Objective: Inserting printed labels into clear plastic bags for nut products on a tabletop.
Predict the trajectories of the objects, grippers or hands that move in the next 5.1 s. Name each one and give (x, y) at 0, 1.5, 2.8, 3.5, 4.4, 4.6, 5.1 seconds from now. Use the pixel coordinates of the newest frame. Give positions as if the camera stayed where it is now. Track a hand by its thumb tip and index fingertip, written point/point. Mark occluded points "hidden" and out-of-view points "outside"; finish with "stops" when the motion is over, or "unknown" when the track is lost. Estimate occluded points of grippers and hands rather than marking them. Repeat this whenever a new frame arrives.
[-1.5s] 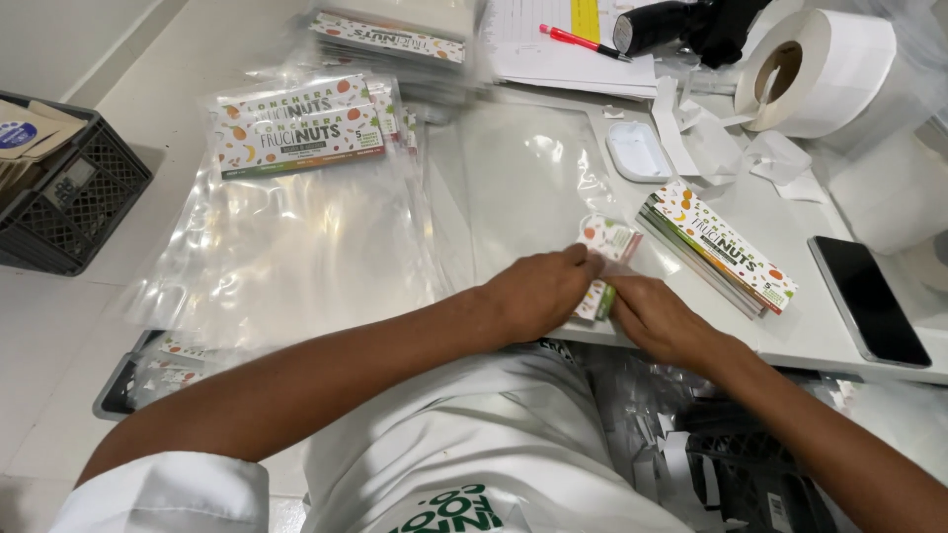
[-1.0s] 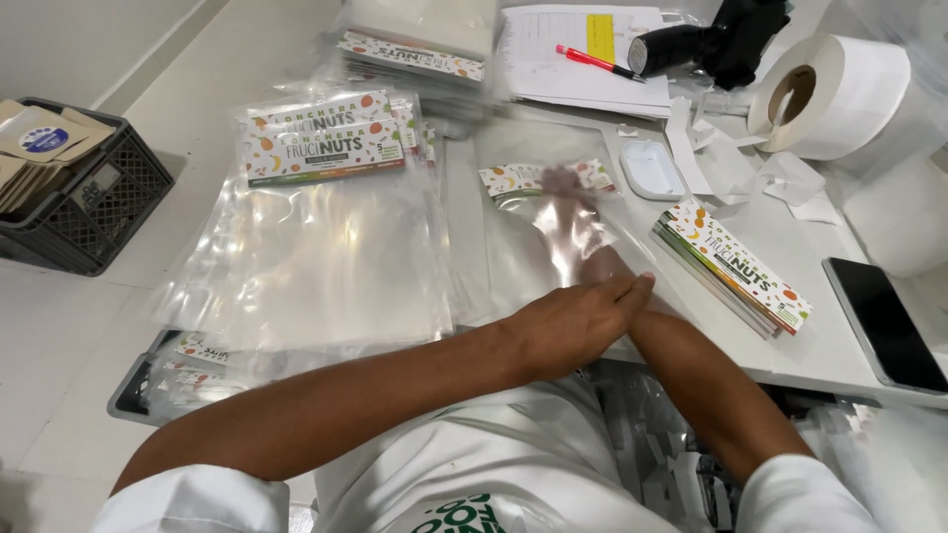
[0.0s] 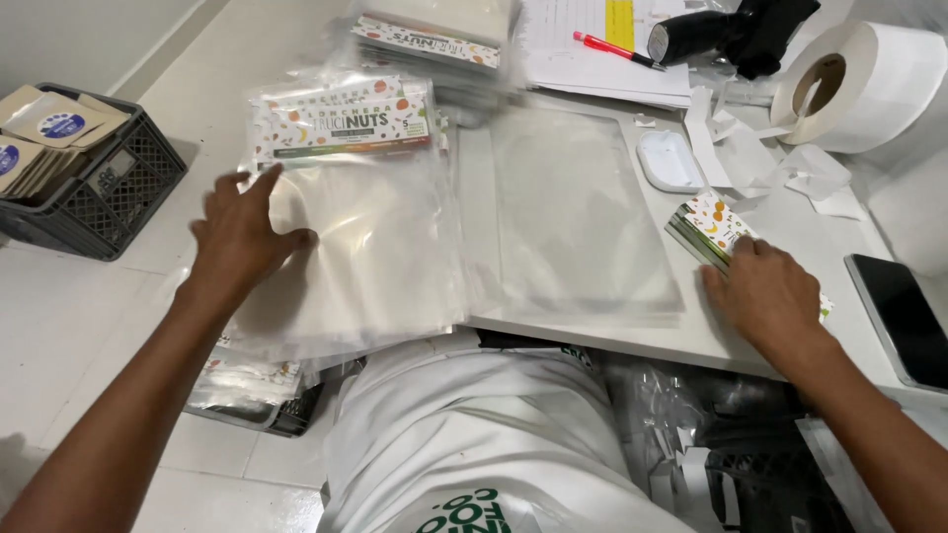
printed FruciNuts label: (748, 252) (622, 336) (523, 148) (344, 118) stops
clear plastic bag: (570, 207) (566, 210) (555, 241) (346, 212) stops
printed FruciNuts label: hidden (754, 250) (754, 250) (733, 237) (648, 363) (620, 272) (554, 165)
left hand: (316, 239)/(278, 163) (601, 303)/(590, 289) (543, 246)/(493, 188) (492, 270)/(481, 208) (573, 288)/(573, 276) (596, 283)/(612, 276) (630, 295)/(654, 270)
right hand: (707, 267)/(737, 262) (652, 344)/(613, 327) (514, 248)/(529, 166) (761, 282)/(756, 285) (623, 361)/(612, 333) (626, 295)/(607, 287) (566, 202)/(573, 190)

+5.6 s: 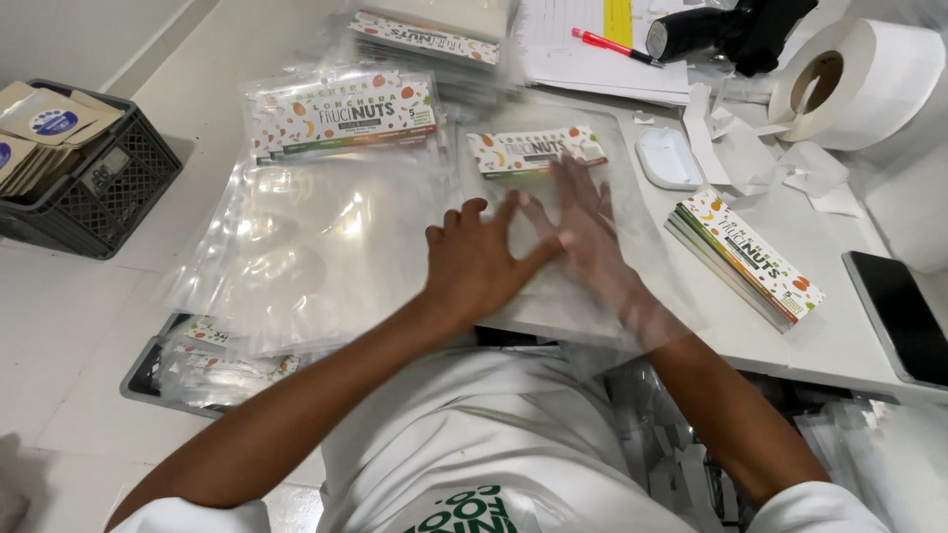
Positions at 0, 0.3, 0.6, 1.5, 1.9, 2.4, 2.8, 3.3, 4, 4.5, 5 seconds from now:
printed FruciNuts label: (536, 150) (381, 90) (348, 114) (349, 113) (349, 113) (349, 113) (349, 113) (349, 113) hidden hidden hidden
clear plastic bag: (555, 237) (395, 202) (361, 213) (350, 208) (350, 208) (350, 208) (350, 208) (350, 208) hidden hidden hidden
printed FruciNuts label: (751, 253) (751, 253) (730, 231) (696, 369) (619, 243) (541, 167) (544, 160) (548, 153) (358, 117) (368, 111) (368, 111)
clear plastic bag: hidden (572, 205) (572, 205) (573, 198) (563, 200) (570, 217) (572, 218) (570, 231) (362, 216) (363, 204) (363, 204)
printed FruciNuts label: hidden hidden hidden (752, 250) (752, 250) (752, 250) (752, 250) (752, 250) (722, 229) (748, 214) (644, 349)
left hand: (567, 248)/(521, 196) (359, 211)/(322, 118) (332, 219)/(281, 131) (586, 309)/(556, 290) (611, 282)/(628, 265) (619, 296)/(654, 262) (618, 303)/(653, 280) (613, 279)/(576, 229) (338, 224)/(284, 138) (551, 302)/(542, 304) (572, 301)/(554, 278)
right hand: (518, 197)/(553, 160) (567, 343)/(548, 318) (728, 269)/(750, 273) (679, 379)/(654, 333) (636, 287)/(621, 282) (542, 205)/(534, 186) (556, 181)/(566, 155) (545, 213)/(562, 170) (715, 263)/(747, 259) (769, 250)/(766, 258) (646, 347)/(624, 320)

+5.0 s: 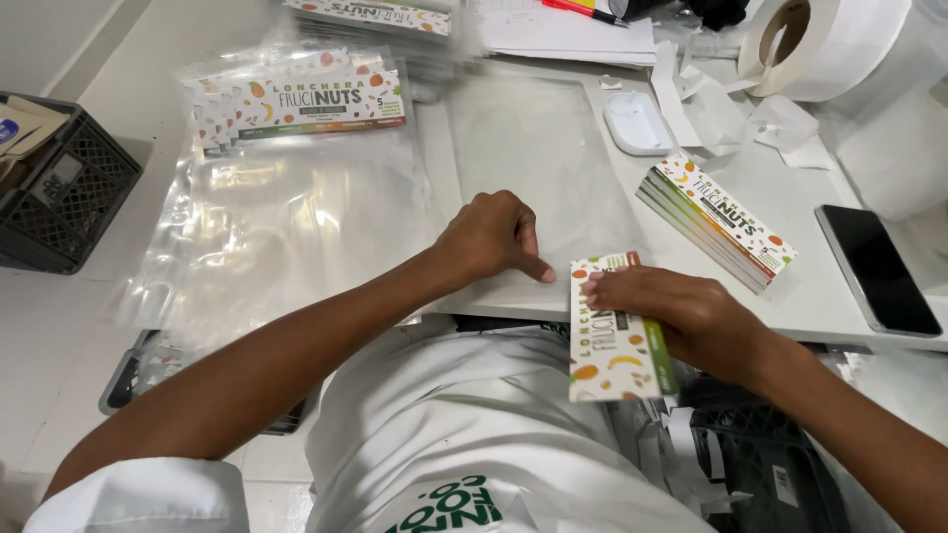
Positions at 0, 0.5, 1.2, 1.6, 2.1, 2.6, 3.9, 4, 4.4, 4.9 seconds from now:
printed FruciNuts label: (616, 329) (546, 188) (522, 129) (453, 125) (306, 108) (305, 93) (305, 93) (305, 93) (305, 93) hidden
clear plastic bag: (533, 178) (544, 181) (547, 211) (497, 224) (329, 210) (303, 195) (303, 195) (303, 195) (303, 195) hidden
printed FruciNuts label: (723, 215) (723, 215) (723, 215) (723, 215) (723, 215) (697, 195) (518, 145) (518, 136) (516, 130) (316, 72)
clear plastic bag: hidden hidden hidden hidden (547, 183) (544, 184) (541, 194) (540, 191) (543, 205) (354, 189)
left hand: (545, 282)/(524, 261) (601, 247)/(615, 234) (602, 262)/(579, 216) (449, 185)/(405, 131) (273, 188)/(222, 113) (548, 334)/(552, 317) (599, 263)/(621, 237) (599, 269)/(624, 241) (602, 274)/(587, 224) (336, 207)/(282, 116)
right hand: (621, 324)/(596, 299) (561, 205)/(558, 205) (506, 169)/(536, 134) (495, 169)/(445, 140) (697, 236)/(726, 235) (740, 247)/(734, 259) (526, 190)/(520, 149) (511, 172)/(514, 135) (499, 165)/(533, 131) (576, 287)/(568, 253)

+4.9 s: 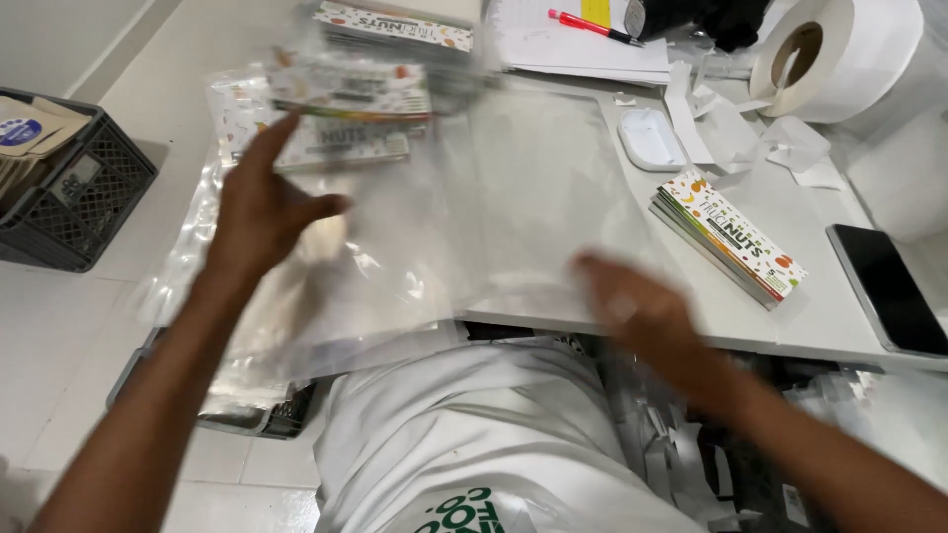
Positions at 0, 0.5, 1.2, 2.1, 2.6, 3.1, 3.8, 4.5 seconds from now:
printed FruciNuts label: (350, 89) (310, 103) (310, 103) (310, 103) (310, 103) hidden hidden hidden
clear plastic bag: (378, 200) (321, 211) (321, 211) (321, 211) (321, 211) hidden hidden hidden
printed FruciNuts label: (732, 232) (713, 214) (638, 340) (535, 157) (532, 144) (331, 120) hidden hidden
clear plastic bag: (548, 192) (548, 192) (537, 181) (554, 205) (562, 218) (355, 232) hidden hidden
stack of labeled clear bags: (314, 219) (314, 219) (314, 219) (314, 219) (314, 219) (314, 219) (323, 227) (321, 163)
left hand: (357, 216)/(309, 128) (422, 231)/(390, 151) (551, 294)/(536, 277) (603, 290)/(640, 258) (622, 309)/(608, 267) (295, 155)/(283, 125) (257, 166)/(215, 149) (220, 117)/(87, 89)
right hand: (589, 301)/(581, 267) (744, 259)/(740, 266) (634, 345)/(609, 314) (532, 199)/(532, 166) (505, 188)/(550, 151) (405, 386)/(400, 373) (387, 166)/(434, 148) (367, 88)/(371, 44)

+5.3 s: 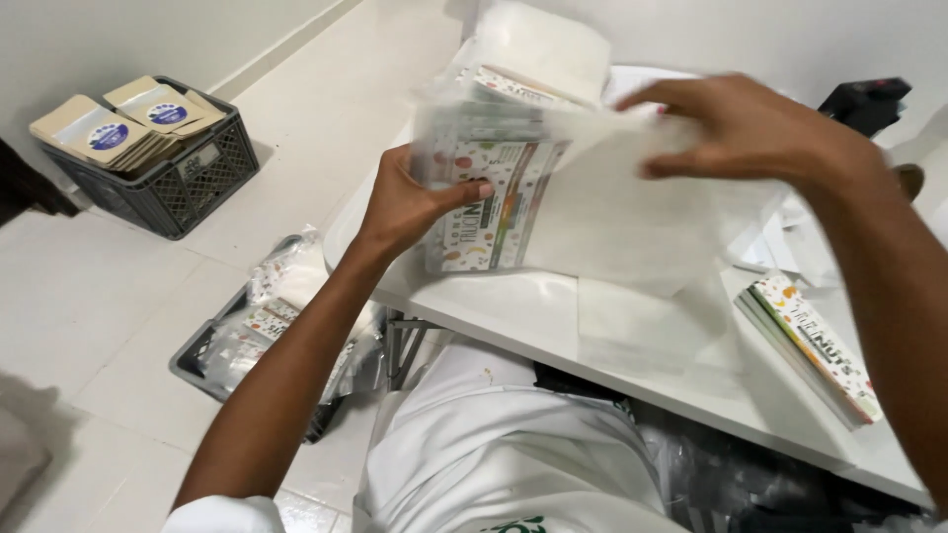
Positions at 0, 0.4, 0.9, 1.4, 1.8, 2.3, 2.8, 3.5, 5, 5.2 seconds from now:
stack of labeled clear bags: (570, 195) (599, 206) (596, 197) (601, 50) (554, 57) (580, 76) stops
printed FruciNuts label: (815, 345) (815, 345) (815, 345) (815, 345) (815, 345) (815, 345) (814, 318) (706, 320) (492, 171) (478, 168)
clear plastic bag: (652, 318) (652, 318) (652, 318) (652, 318) (652, 318) (652, 318) (680, 268) (671, 252) (499, 256) (502, 252)
printed FruciNuts label: hidden hidden hidden hidden hidden hidden hidden (838, 342) (838, 342) (795, 322)
left hand: (491, 192)/(480, 168) (502, 223)/(488, 170) (490, 237)/(482, 191) (560, 48)/(535, 44) (533, 67)/(508, 88) (651, 364)/(648, 311) (637, 344)/(636, 340) (680, 330)/(697, 325) (440, 245)/(441, 175) (462, 241)/(442, 160)
right hand: (645, 174)/(622, 109) (693, 252)/(696, 219) (651, 242)/(681, 204) (883, 96)/(927, 65) (855, 218)/(855, 204) (818, 372)/(826, 378) (822, 363)/(818, 363) (693, 339)/(678, 344) (755, 335)/(758, 327) (819, 374)/(811, 365)

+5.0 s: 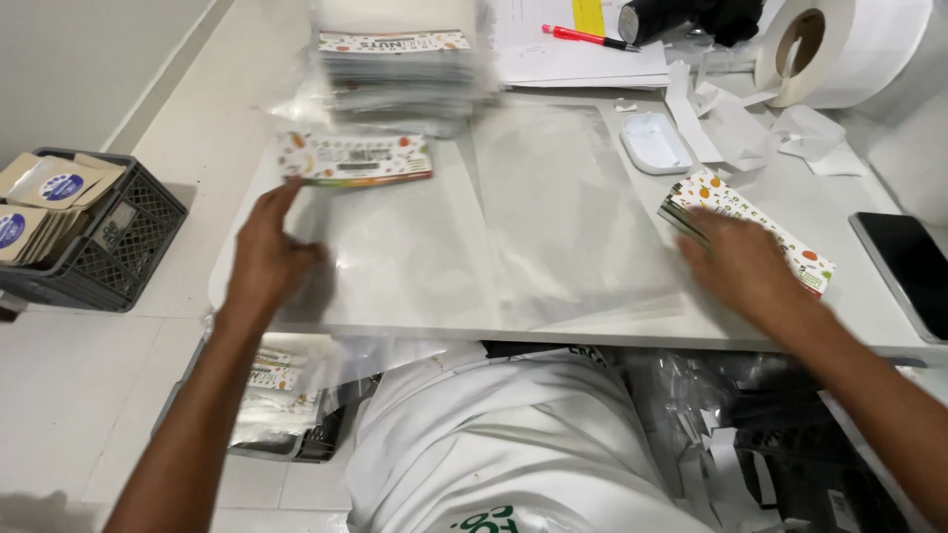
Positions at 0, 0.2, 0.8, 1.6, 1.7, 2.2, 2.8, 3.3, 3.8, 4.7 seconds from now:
printed FruciNuts label: (751, 230) (721, 213) (702, 313) (544, 162) (538, 160) (525, 152) (334, 159) stops
clear plastic bag: (566, 207) (566, 207) (558, 200) (562, 219) (559, 217) (548, 228) (371, 250) (367, 243) stops
printed FruciNuts label: hidden hidden (745, 226) (745, 226) (745, 226) (745, 226) (745, 226) (703, 214) (649, 338) (518, 166)
left hand: (331, 252)/(304, 178) (355, 240)/(300, 161) (570, 305)/(553, 293) (624, 287)/(648, 261) (621, 292)/(647, 264) (544, 234)/(503, 195) (316, 241)/(275, 171) (531, 335)/(555, 347) (579, 287)/(567, 272) (622, 303)/(637, 268)
right hand: (678, 243)/(682, 232) (758, 259)/(751, 250) (726, 311)/(674, 276) (531, 190)/(534, 171) (527, 186)/(535, 164) (507, 200)/(536, 163) (698, 248)/(726, 243) (737, 246)/(743, 255) (677, 341)/(641, 317) (527, 194)/(547, 177)

